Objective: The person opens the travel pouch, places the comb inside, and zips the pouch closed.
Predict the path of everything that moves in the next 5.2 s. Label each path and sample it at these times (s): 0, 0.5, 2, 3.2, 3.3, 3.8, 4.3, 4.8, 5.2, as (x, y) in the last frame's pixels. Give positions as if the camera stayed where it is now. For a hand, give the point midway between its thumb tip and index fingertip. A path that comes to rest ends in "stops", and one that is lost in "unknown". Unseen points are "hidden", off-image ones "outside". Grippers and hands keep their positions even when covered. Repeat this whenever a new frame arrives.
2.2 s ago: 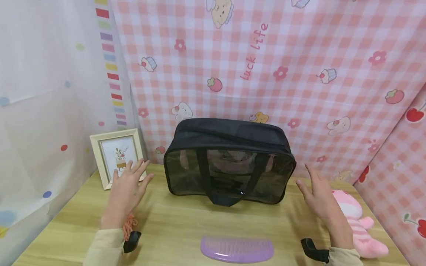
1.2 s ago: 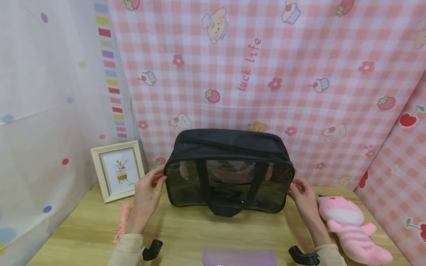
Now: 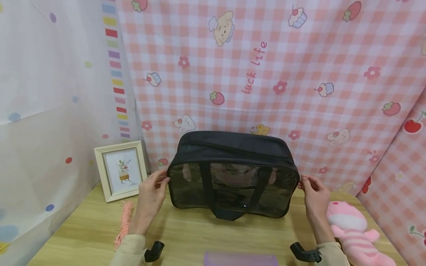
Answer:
right hand: (297, 173) (299, 163) (271, 145) (214, 133) (209, 134) (197, 138) (224, 159) (243, 207) (256, 244)

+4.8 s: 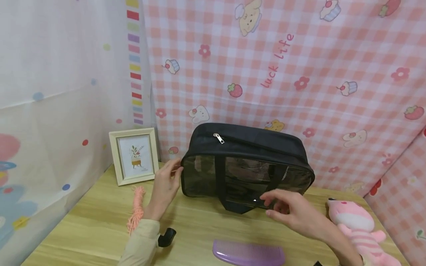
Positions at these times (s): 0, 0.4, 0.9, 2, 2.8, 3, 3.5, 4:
purple plastic comb: (248, 253) (248, 253) (248, 253) (248, 256) (248, 248) (251, 243) (262, 219) (273, 199)
right hand: (258, 203) (266, 238) (265, 248) (272, 251) (275, 237) (278, 231) (292, 216) (304, 202)

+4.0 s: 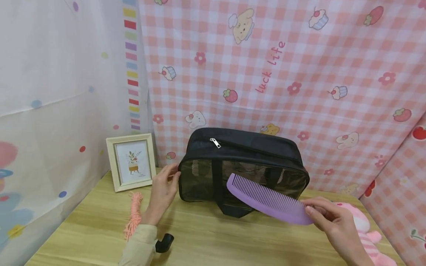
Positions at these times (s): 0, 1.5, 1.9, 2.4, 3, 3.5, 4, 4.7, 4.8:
purple plastic comb: (269, 200) (294, 159) (299, 158) (289, 154) (284, 156) (277, 157) (268, 161) (264, 167) (264, 169)
right hand: (299, 202) (321, 161) (322, 151) (311, 145) (302, 143) (286, 144) (274, 146) (268, 146) (268, 145)

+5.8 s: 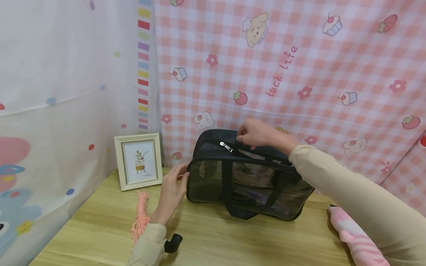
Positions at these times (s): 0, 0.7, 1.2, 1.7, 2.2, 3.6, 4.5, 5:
right hand: (235, 140) (226, 147) (234, 142) (244, 144) (248, 143) (284, 152) (312, 166) (317, 174)

